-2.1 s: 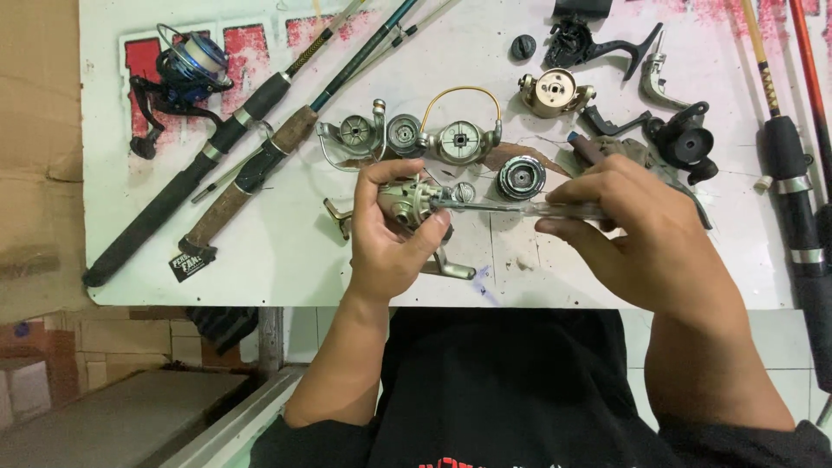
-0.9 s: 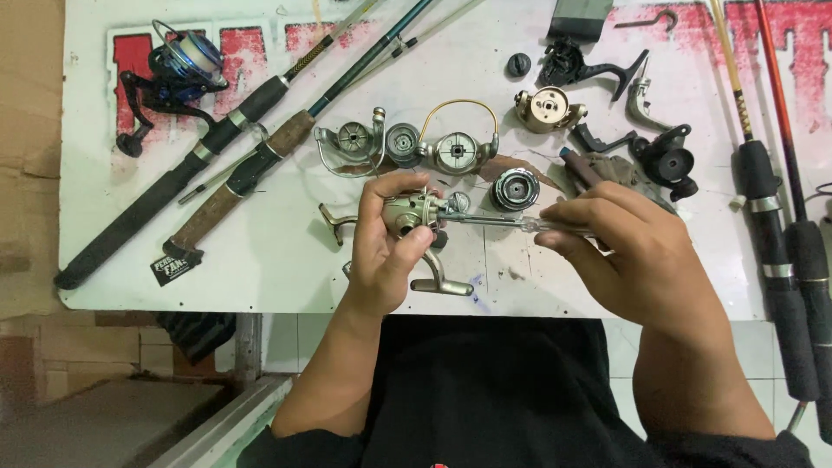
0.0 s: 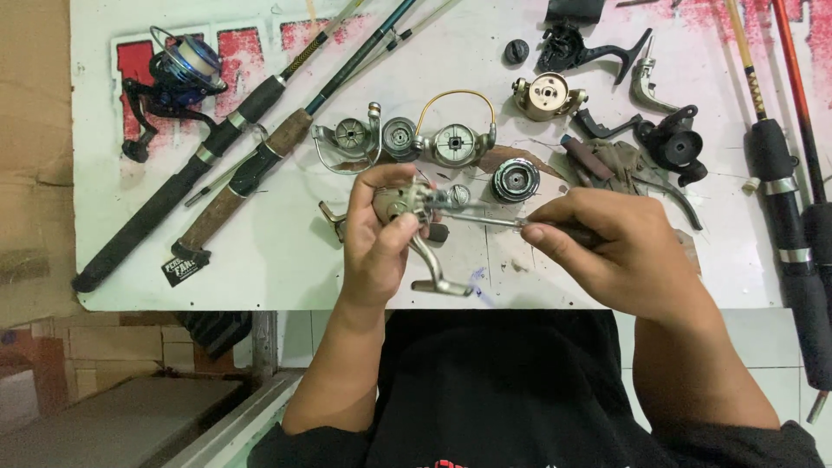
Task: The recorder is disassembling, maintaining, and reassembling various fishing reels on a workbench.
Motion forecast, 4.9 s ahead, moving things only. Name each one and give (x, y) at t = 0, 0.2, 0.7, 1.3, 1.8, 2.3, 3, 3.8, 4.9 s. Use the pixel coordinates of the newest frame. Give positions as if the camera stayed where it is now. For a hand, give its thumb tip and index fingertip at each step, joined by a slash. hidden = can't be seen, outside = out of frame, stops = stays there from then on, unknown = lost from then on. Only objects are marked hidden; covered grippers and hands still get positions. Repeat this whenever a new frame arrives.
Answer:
silver reel body: (404, 205) (391, 194) (411, 208) (412, 214) (415, 215) (417, 213) (428, 213) (434, 220) (425, 211)
clear-handled screwdriver: (523, 224) (551, 233) (537, 225) (533, 223) (531, 228) (530, 227) (534, 218) (536, 218) (538, 234)
left hand: (411, 223)/(407, 168) (390, 210)/(385, 154) (418, 226)/(419, 178) (425, 234)/(428, 192) (426, 237)/(434, 193) (430, 232)/(435, 191) (451, 231)/(444, 189) (459, 225)/(450, 195) (437, 226)/(432, 190)
right hand: (529, 235)/(536, 231) (560, 257)/(560, 230) (539, 247)/(546, 216) (536, 233)/(544, 227) (519, 259)/(546, 209) (511, 248)/(540, 205) (529, 222)/(541, 206) (532, 212)/(545, 208) (553, 255)/(539, 225)

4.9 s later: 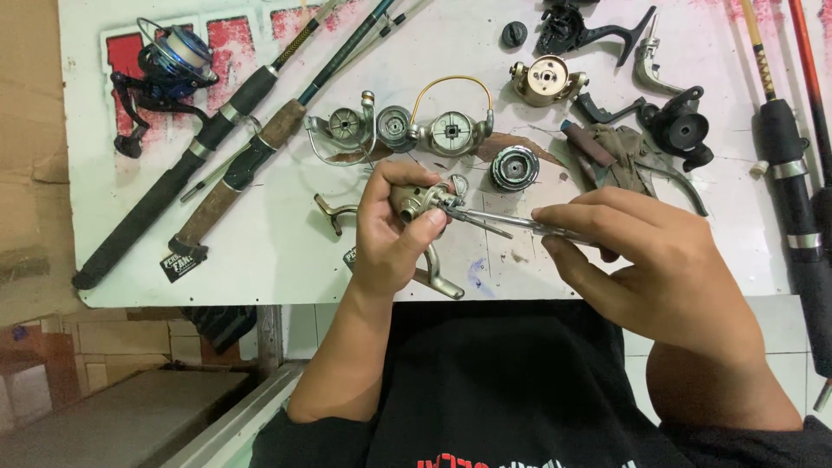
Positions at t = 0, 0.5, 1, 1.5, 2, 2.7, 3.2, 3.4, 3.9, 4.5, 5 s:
silver reel body: (421, 204) (414, 208) (414, 214) (409, 215) (407, 214) (411, 213) (407, 198) (405, 201) (403, 210) (402, 226) (406, 224)
clear-handled screwdriver: (538, 226) (532, 219) (536, 227) (530, 214) (527, 214) (530, 214) (544, 209) (541, 215) (536, 220) stops
left hand: (434, 219)/(429, 182) (437, 221)/(426, 184) (440, 224)/(427, 190) (435, 222)/(423, 188) (434, 219)/(419, 185) (437, 218)/(424, 187) (405, 215)/(396, 172) (405, 220)/(392, 178) (420, 228)/(400, 193) (421, 241)/(398, 216) (425, 241)/(403, 211)
right hand: (554, 248)/(540, 218) (544, 232)/(537, 212) (542, 241)/(561, 223) (541, 227)/(547, 208) (530, 236)/(538, 190) (533, 230)/(543, 206) (555, 230)/(557, 201) (551, 235)/(551, 206) (545, 240)/(546, 212) (535, 241)/(537, 223) (541, 229)/(555, 222)

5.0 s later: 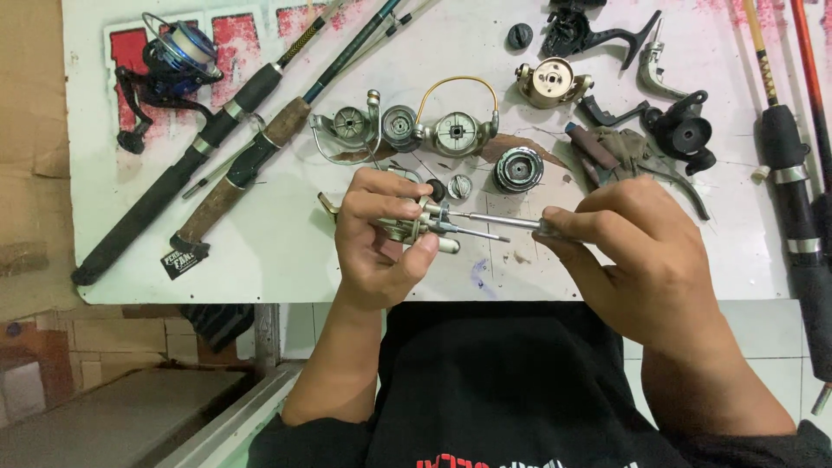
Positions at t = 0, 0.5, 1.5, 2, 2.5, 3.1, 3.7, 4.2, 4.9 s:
silver reel body: (411, 224) (428, 176) (430, 197) (436, 204) (434, 189) (439, 211) (441, 184) (460, 184) (468, 187)
clear-handled screwdriver: (541, 227) (578, 174) (554, 135) stops
left hand: (429, 241)/(408, 211) (428, 199)/(417, 136) (459, 226)/(425, 173) (477, 227)/(437, 182) (436, 207)/(426, 158) (417, 197)/(423, 164) (435, 191)/(430, 165) (434, 173)/(437, 163) (471, 212)/(443, 179)
right hand: (545, 230)/(559, 224) (560, 204)/(574, 169) (522, 207)/(518, 140) (516, 205)/(517, 144) (516, 201)/(517, 147) (516, 200)/(518, 144) (520, 202)/(522, 143) (497, 221)/(500, 201) (512, 213)/(514, 197)

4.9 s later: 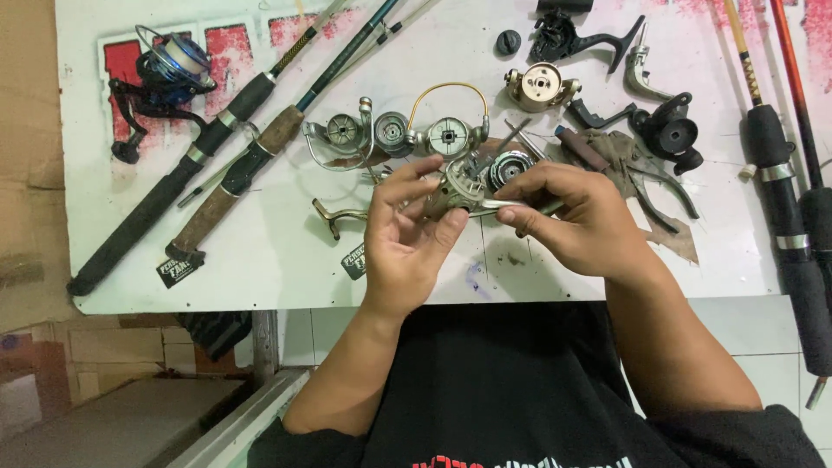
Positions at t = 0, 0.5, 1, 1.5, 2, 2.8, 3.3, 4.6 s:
silver reel body: (458, 190) (451, 198) (451, 184) (402, 195) (418, 197) (436, 208) (429, 201) (440, 221)
dark spool with green line: (511, 169) (511, 169) (511, 169) (509, 180) (552, 185) (537, 186) (525, 182) (508, 217)
left hand: (461, 214)/(432, 182) (399, 183)/(417, 172) (436, 198)/(418, 164) (376, 181)/(382, 166) (428, 210)/(408, 168) (462, 229)/(435, 189) (445, 218)/(426, 177) (469, 251)/(452, 200)
right hand: (502, 214)/(504, 199) (491, 220)/(493, 205) (491, 217)/(491, 200) (502, 201)/(492, 157) (597, 171)/(554, 134) (583, 178)/(540, 137) (518, 212)/(551, 136) (521, 255)/(537, 196)

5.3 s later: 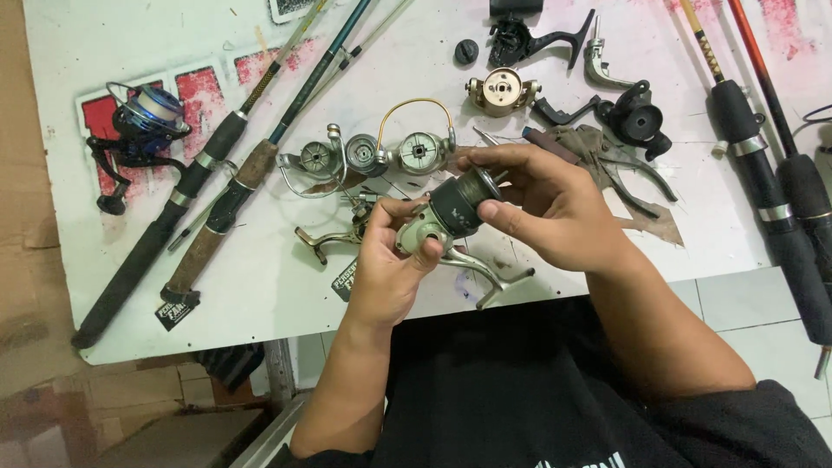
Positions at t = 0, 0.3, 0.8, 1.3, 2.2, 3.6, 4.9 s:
silver reel body: (422, 234) (422, 235) (420, 235) (413, 231) (406, 232) (393, 221) (402, 233)
dark spool with green line: (464, 203) (463, 202) (466, 207) (464, 217) (435, 230) (513, 197) (488, 216)
left hand: (434, 246)/(419, 211) (444, 246)/(421, 208) (448, 255)/(422, 212) (447, 251)/(416, 203) (393, 235)/(407, 197) (410, 243)/(391, 199) (445, 268)/(398, 218)
right hand: (485, 214)/(471, 160) (486, 215)/(468, 161) (488, 228)/(475, 169) (473, 249)/(470, 187) (458, 270)/(462, 202) (519, 236)/(517, 163) (488, 257)/(484, 188)

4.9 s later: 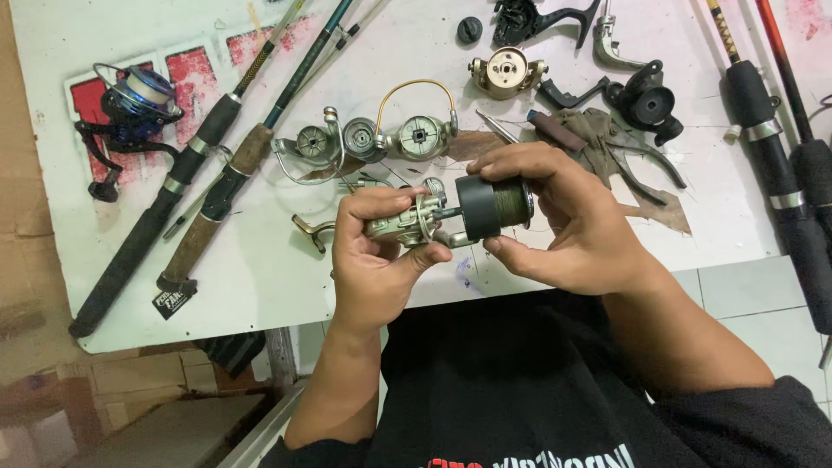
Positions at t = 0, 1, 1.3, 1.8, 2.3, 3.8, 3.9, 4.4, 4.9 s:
silver reel body: (404, 224) (409, 231) (409, 233) (396, 222) (367, 228) (351, 220) (366, 222) (391, 232) (401, 236)
dark spool with green line: (494, 205) (492, 215) (466, 226) (448, 218) (412, 213) (393, 195) (413, 198) (440, 219) (451, 221)
left hand: (449, 259)/(399, 208) (451, 267)/(405, 213) (446, 290)/(415, 210) (437, 244)/(409, 180) (415, 249)/(376, 190) (386, 225)/(358, 180) (414, 236)/(377, 182) (443, 262)/(412, 194) (453, 269)/(418, 195)
right hand: (493, 249)/(490, 176) (493, 261)/(489, 185) (472, 268)/(466, 192) (461, 255)/(453, 186) (569, 180)/(573, 150) (466, 173)/(465, 128) (439, 228)/(436, 137) (453, 251)/(441, 180) (462, 249)/(456, 190)

